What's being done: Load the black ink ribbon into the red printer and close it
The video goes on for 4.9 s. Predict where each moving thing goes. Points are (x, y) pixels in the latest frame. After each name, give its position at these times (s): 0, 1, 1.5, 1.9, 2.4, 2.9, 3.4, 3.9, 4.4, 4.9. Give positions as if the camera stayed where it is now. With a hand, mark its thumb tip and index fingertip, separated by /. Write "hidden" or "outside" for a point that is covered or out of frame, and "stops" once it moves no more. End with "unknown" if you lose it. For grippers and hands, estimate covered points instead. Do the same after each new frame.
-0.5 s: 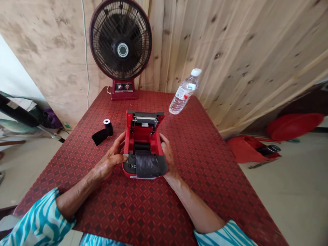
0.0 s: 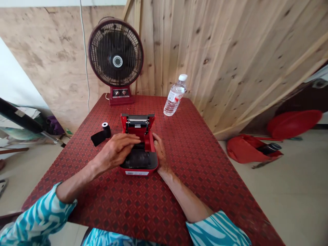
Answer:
black ink ribbon roll: (138, 146) (109, 118) (116, 124) stops
black ink ribbon roll: (106, 130) (106, 130) (106, 130) (106, 130) (97, 128) (136, 143) (138, 146) (138, 147) (138, 145) (135, 145)
left hand: (134, 146)/(141, 143) (109, 119)/(109, 110) (117, 123)/(118, 119) (103, 128)/(104, 121) (100, 127)/(98, 123) (136, 146)/(139, 139) (137, 146)/(141, 143) (136, 152)/(138, 154) (135, 167)/(140, 166) (132, 174)/(139, 167)
right hand: (155, 141)/(150, 134) (155, 141)/(150, 134) (155, 142)/(151, 134) (155, 141)/(150, 134) (154, 141)/(150, 134) (155, 141)/(150, 133) (154, 141)/(150, 133) (155, 140)/(150, 133) (155, 140)/(150, 133) (162, 118)/(150, 117)

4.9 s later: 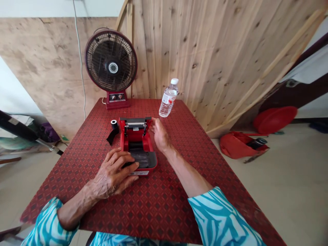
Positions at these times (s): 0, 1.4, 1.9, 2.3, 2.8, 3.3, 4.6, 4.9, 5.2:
black ink ribbon roll: (135, 146) hidden hidden (136, 146) (136, 146) (137, 146) (98, 126) (105, 131) (107, 132)
left hand: (134, 174)/(141, 166) (122, 146)/(123, 134) (122, 154)/(123, 134) (123, 155)/(123, 135) (124, 151)/(124, 135) (137, 147)/(140, 147) (99, 125)/(94, 120) (106, 131)/(104, 126) (111, 124)/(111, 121)
right hand: (158, 119)/(147, 119) (154, 143)/(150, 134) (154, 142)/(149, 135) unknown

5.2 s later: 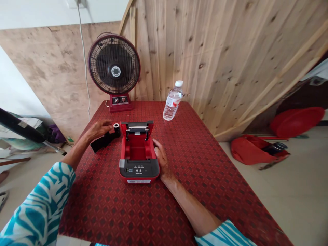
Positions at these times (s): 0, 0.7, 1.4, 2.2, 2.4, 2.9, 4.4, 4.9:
black ink ribbon roll: (117, 131) (102, 127) (138, 155) (139, 151) (139, 149) (136, 152) hidden hidden
left hand: (112, 128)/(113, 124) (104, 125)/(102, 119) (139, 153)/(138, 149) (137, 162)/(140, 162) (137, 170)/(141, 169) (137, 186)/(141, 174) (121, 155)/(124, 139) (122, 162)/(124, 139)
right hand: (155, 148)/(151, 140) (155, 147)/(151, 139) (155, 147)/(150, 139) (155, 147)/(150, 139) (155, 147)/(151, 139) (160, 122)/(151, 120) unknown

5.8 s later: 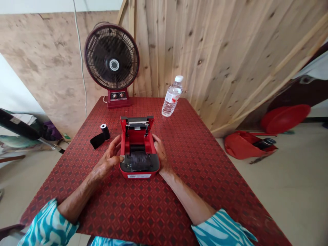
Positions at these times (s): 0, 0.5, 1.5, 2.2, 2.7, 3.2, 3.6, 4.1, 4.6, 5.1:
black ink ribbon roll: (137, 148) (139, 148) (114, 121) (116, 125) stops
black ink ribbon roll: (105, 132) (105, 132) (105, 132) (105, 132) (98, 132) (137, 144) (137, 147) (139, 150) (139, 146) (137, 147)
left hand: (122, 157)/(122, 136) (138, 149)/(142, 149) (114, 121)/(114, 113) (100, 129)/(101, 122) (100, 131)/(97, 128) (138, 150)/(139, 141) (137, 150)/(139, 145) (137, 160)/(140, 155) (138, 166)/(140, 166) (136, 173)/(140, 166)
right hand: (154, 142)/(149, 135) (155, 142)/(149, 135) (155, 143)/(150, 135) (154, 142)/(150, 135) (154, 142)/(149, 135) (155, 142)/(149, 135) (154, 142)/(149, 134) (155, 142)/(149, 134) (156, 141)/(149, 134) (161, 121)/(147, 126)

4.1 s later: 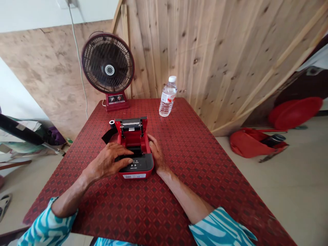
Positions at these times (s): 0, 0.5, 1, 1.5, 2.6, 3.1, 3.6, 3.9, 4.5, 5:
black ink ribbon roll: (133, 150) (133, 146) (131, 147) hidden hidden (133, 149) (133, 149) (133, 149) (134, 148) (108, 138)
left hand: (131, 160)/(135, 155) (131, 166)/(134, 165) (130, 172)/(134, 165) (117, 149)/(120, 140) (119, 159)/(119, 133) (119, 159)/(116, 135) (118, 158)/(119, 136) (124, 141)/(129, 138) (134, 148)/(137, 147) (107, 140)/(108, 129)
right hand: (150, 142)/(145, 135) (151, 141)/(146, 135) (153, 121)/(142, 126) (147, 143)/(145, 136) (151, 143)/(147, 136) stops

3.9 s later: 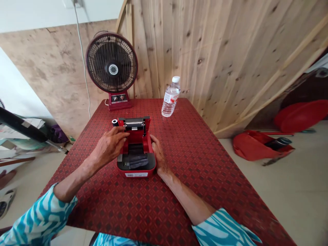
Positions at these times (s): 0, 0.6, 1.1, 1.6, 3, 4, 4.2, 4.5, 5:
black ink ribbon roll: (115, 124) (115, 124) (115, 124) (115, 124) (114, 124) (136, 147) (138, 147) (136, 150) (132, 149)
black ink ribbon roll: (135, 148) (136, 147) (111, 137) (101, 124) (106, 129) stops
left hand: (126, 140)/(132, 137) (136, 147)/(139, 146) (110, 138)/(111, 128) (102, 122)/(99, 117) (114, 123)/(114, 121) (137, 149)/(137, 149) (139, 148)/(140, 145) (133, 158)/(136, 155) (134, 169)/(139, 166)
right hand: (153, 143)/(148, 136) (152, 143)/(148, 135) (152, 143)/(148, 136) (153, 143)/(149, 136) (152, 144)/(147, 137) (152, 143)/(147, 136) (152, 143)/(147, 136) (152, 143)/(148, 136) (153, 127)/(147, 121)

